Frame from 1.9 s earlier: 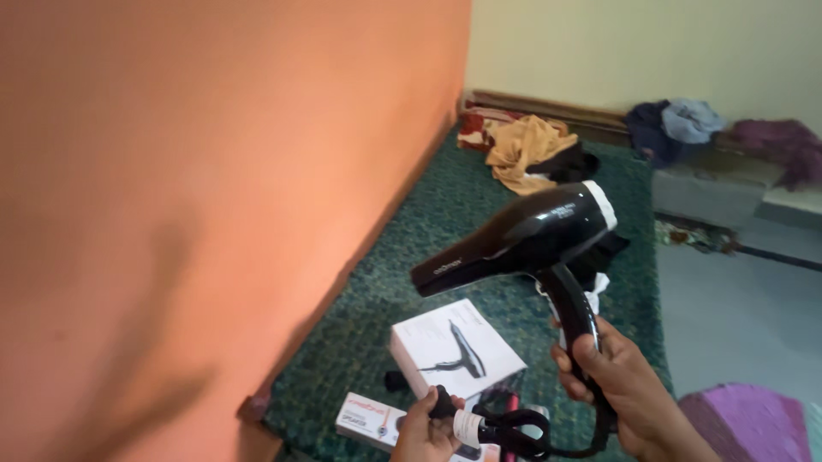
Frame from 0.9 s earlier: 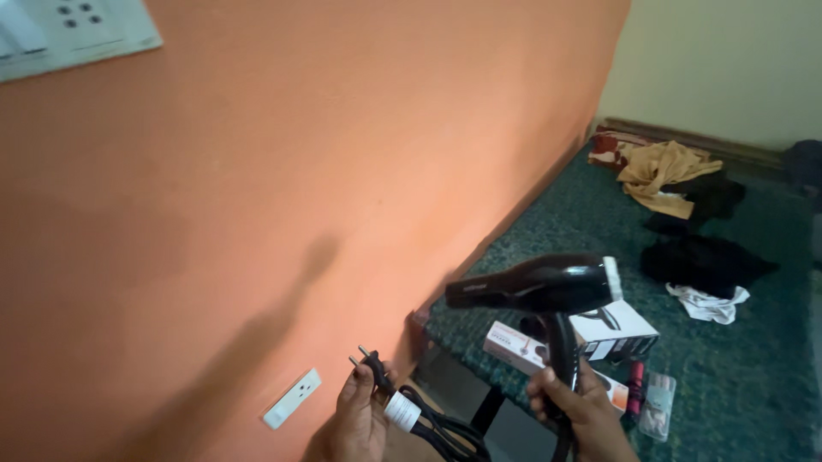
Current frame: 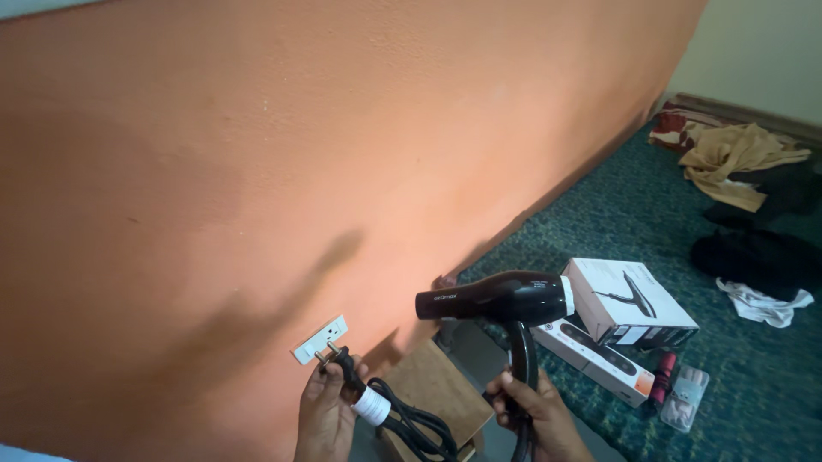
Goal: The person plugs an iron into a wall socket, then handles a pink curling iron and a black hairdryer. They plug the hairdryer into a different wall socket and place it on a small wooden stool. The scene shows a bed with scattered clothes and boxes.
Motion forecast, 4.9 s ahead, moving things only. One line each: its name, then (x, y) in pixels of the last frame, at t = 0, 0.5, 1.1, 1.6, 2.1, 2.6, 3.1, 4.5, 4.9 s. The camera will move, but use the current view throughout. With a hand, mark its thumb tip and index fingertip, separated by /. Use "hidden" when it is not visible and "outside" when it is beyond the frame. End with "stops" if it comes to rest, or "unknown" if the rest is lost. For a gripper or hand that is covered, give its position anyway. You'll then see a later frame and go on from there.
black hairdryer: (509, 302) (479, 317) (454, 374) (450, 373) (446, 374) (448, 382) (455, 356) (443, 368) (448, 369)
black plug with bundled cord: (361, 390) (355, 394) (351, 411) (360, 410) (355, 410) (364, 428) (372, 431) (364, 430) (363, 431)
left hand: (332, 367)/(342, 355) (334, 373)/(340, 362) (344, 403)/(342, 390) (351, 410)/(347, 394) (343, 415)/(340, 399) (357, 431)/(354, 418) (360, 433)/(357, 418) (350, 422)/(348, 413) (356, 418)/(349, 410)
right hand: (506, 375)/(509, 373) (476, 382)/(479, 377) (447, 419)/(446, 418) (445, 413)/(438, 415) (431, 414)/(431, 420) (429, 430)/(438, 428) (442, 404)/(456, 398) (442, 401)/(444, 404) (439, 408)/(453, 409)

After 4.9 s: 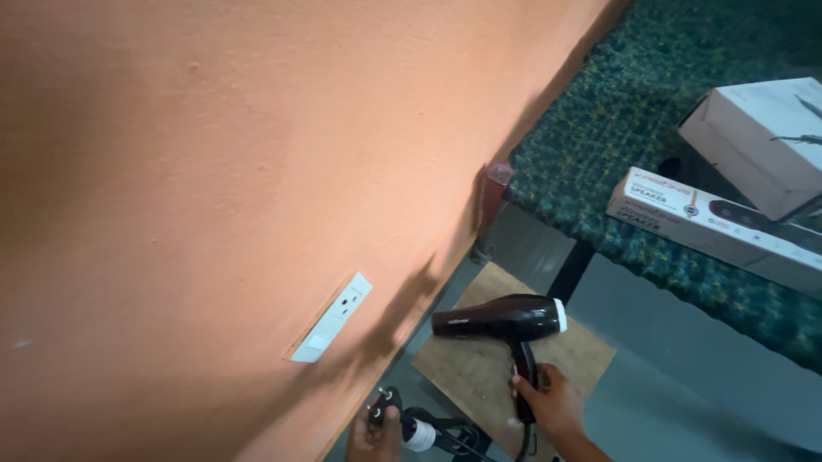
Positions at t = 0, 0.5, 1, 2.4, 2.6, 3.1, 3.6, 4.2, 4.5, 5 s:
black plug with bundled cord: (406, 425) (392, 372) (393, 351) (391, 339) (391, 342) (382, 339) (391, 340) (383, 338) stops
left hand: (392, 411)/(379, 397) (379, 343)/(378, 343) (377, 319)/(377, 333) (360, 310)/(371, 322) (357, 311)/(368, 322) (351, 310)/(362, 319) (365, 320)/(368, 322) (323, 363)/(329, 349) (320, 361)/(327, 342) (321, 367)/(324, 344)
right hand: (514, 379)/(531, 373) (504, 382)/(527, 365) (503, 383)/(527, 373) (495, 383)/(515, 373) (494, 381)/(514, 370) (493, 381)/(514, 372) (495, 379)/(515, 371) (499, 379)/(517, 371) (496, 378)/(514, 373) (501, 386)/(513, 382)

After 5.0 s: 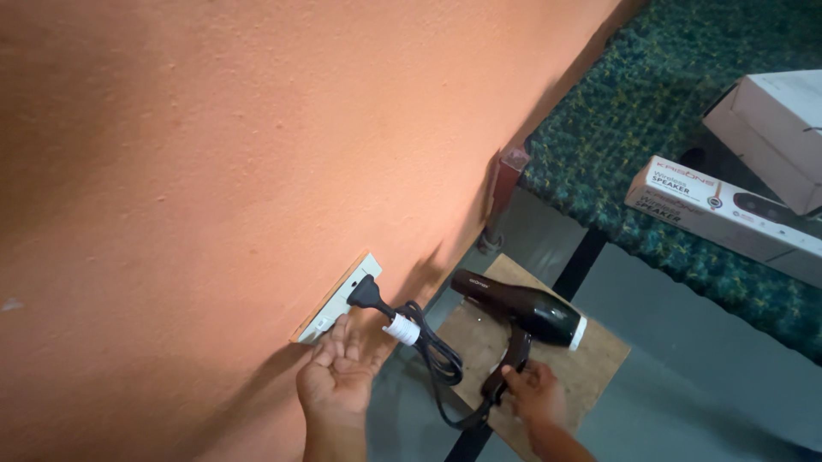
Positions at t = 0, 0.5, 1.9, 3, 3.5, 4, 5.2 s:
black hairdryer: (528, 313) (534, 324) (526, 325) (565, 342) (566, 349) (564, 351) (582, 380)
left hand: (328, 343)/(331, 322) (417, 370)/(415, 354) outside/(496, 391) outside/(486, 403) outside/(487, 406) outside/(484, 411) (454, 446)/(408, 369)
right hand: (505, 370)/(516, 367) (500, 374)/(512, 372) (521, 355)/(570, 305) (551, 387)/(574, 353) (553, 370)/(589, 347) (550, 389)/(574, 348) (553, 438)/(632, 355)

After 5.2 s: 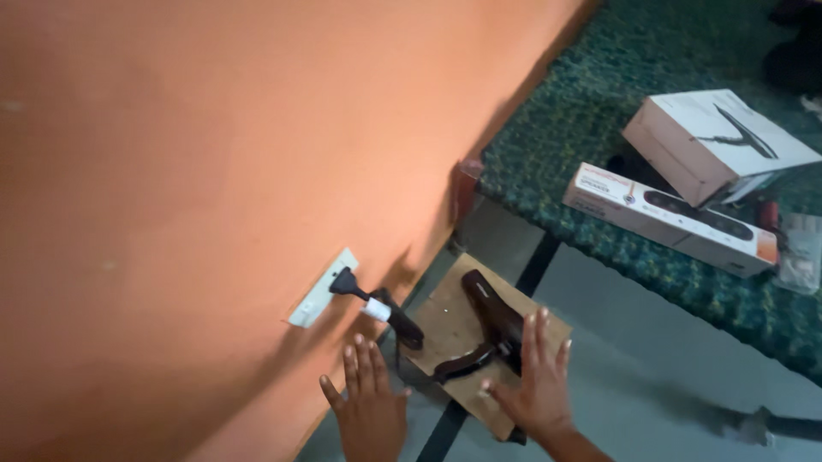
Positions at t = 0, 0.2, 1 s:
left hand: (412, 397)/(374, 343) (381, 397)/(346, 339) (306, 378)/(301, 321)
right hand: (482, 382)/(535, 316) (453, 402)/(501, 322) (502, 408)/(572, 373)

